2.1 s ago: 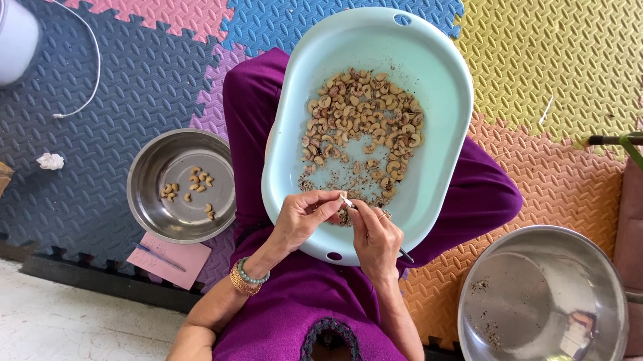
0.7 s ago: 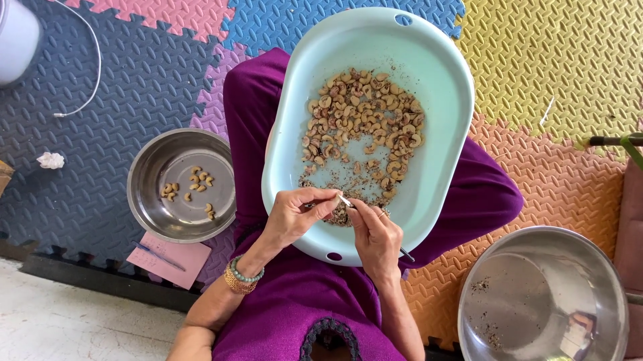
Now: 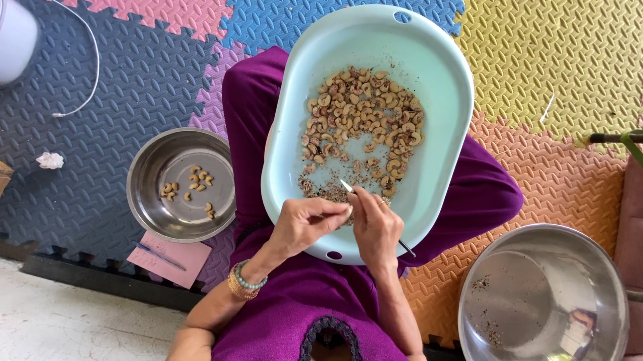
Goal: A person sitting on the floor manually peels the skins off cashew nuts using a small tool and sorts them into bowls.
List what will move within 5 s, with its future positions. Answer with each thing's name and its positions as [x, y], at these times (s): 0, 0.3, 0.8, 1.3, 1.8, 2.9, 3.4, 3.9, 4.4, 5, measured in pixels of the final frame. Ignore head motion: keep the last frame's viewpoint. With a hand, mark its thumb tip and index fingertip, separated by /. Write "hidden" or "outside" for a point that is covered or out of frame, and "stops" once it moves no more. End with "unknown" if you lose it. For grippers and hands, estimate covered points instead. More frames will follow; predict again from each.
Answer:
small peeling knife: [374, 215] [372, 222] [373, 223] [368, 224] [369, 224] [374, 224] [380, 218] [378, 228] stops
cashew nut: [349, 210] [342, 194] [342, 197] [339, 192] [339, 192] [342, 195] [348, 205] [346, 200] stops
left hand: [345, 222]/[348, 208] [335, 203]/[338, 192] [338, 204]/[341, 195] [334, 197]/[337, 190] [333, 197]/[338, 190] [339, 203]/[341, 191] [343, 213]/[345, 202] [344, 211]/[342, 198] [344, 210]/[341, 197] [339, 204]/[343, 190]
right hand: [356, 196]/[352, 190] [354, 205]/[349, 199] [352, 205]/[348, 197] [350, 210]/[347, 200] [351, 209]/[349, 199] [356, 210]/[353, 201] [364, 202]/[360, 195] [359, 211]/[355, 204] stops

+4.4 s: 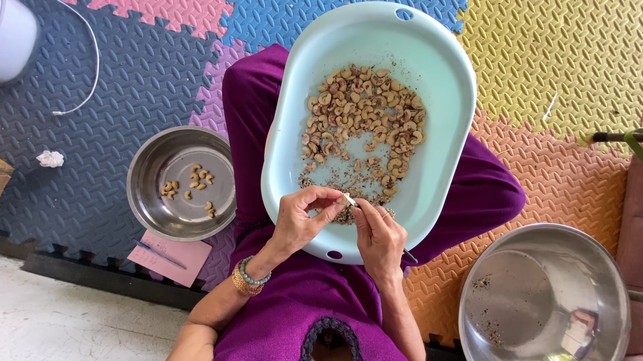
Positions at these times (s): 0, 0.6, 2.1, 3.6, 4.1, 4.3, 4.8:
left hand: [345, 208]/[341, 195] [340, 202]/[344, 188] [344, 211]/[347, 197] [339, 197]/[335, 189] [338, 196]/[339, 184] [342, 200]/[343, 184] [343, 205]/[337, 191]

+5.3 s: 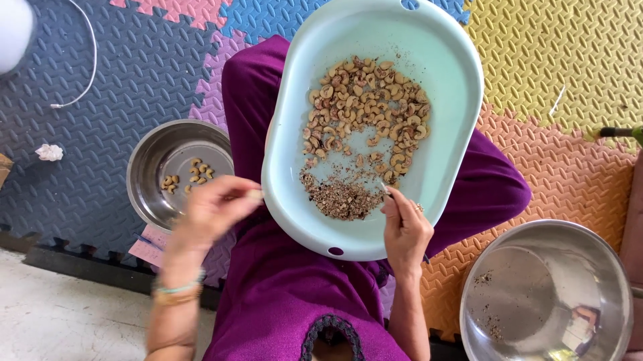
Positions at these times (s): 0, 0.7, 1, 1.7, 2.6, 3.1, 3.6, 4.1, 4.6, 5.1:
small peeling knife: [401, 215] [423, 214] [421, 213] [401, 206] [392, 230] stops
cashew nut: [257, 195] [190, 160] stops
cashew nut: hidden hidden hidden [376, 187] [362, 197] [362, 196] [362, 201] [361, 199] [359, 201] [353, 197]
left hand: [259, 202]/[259, 185] [363, 139]/[370, 136] [366, 137]/[378, 132] [368, 204]/[379, 184] [355, 214]/[365, 192] [356, 212]/[366, 192] [356, 215]/[366, 195] [355, 214]/[365, 193] [354, 216]/[364, 196] [351, 214]/[355, 191]
right hand: [389, 199]/[387, 188] [414, 199]/[409, 191] [411, 198]/[407, 189] [377, 193]/[380, 184] [370, 218]/[363, 209] [370, 217]/[364, 208] [368, 215]/[364, 208] [367, 216]/[362, 209] [367, 214]/[362, 208] [364, 209]/[365, 200]

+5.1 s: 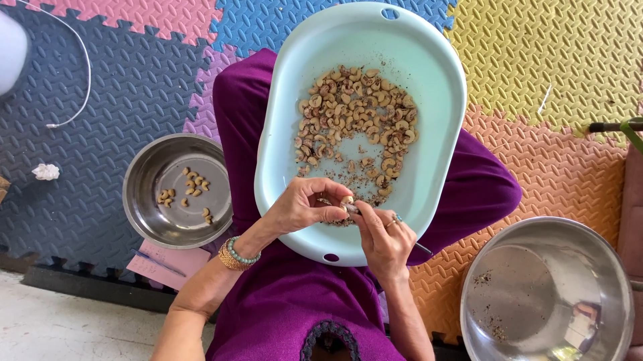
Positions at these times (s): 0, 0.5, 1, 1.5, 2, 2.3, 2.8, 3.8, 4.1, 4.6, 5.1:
left hand: [345, 218]/[348, 196] [345, 216]/[350, 194] [346, 215]/[349, 194] [345, 214]/[347, 193] [343, 214]/[349, 193] [341, 213]/[346, 190] [343, 212]/[347, 190] [339, 204]/[344, 185] [337, 204]/[342, 185] [334, 199]/[340, 183] [332, 199]/[341, 186]

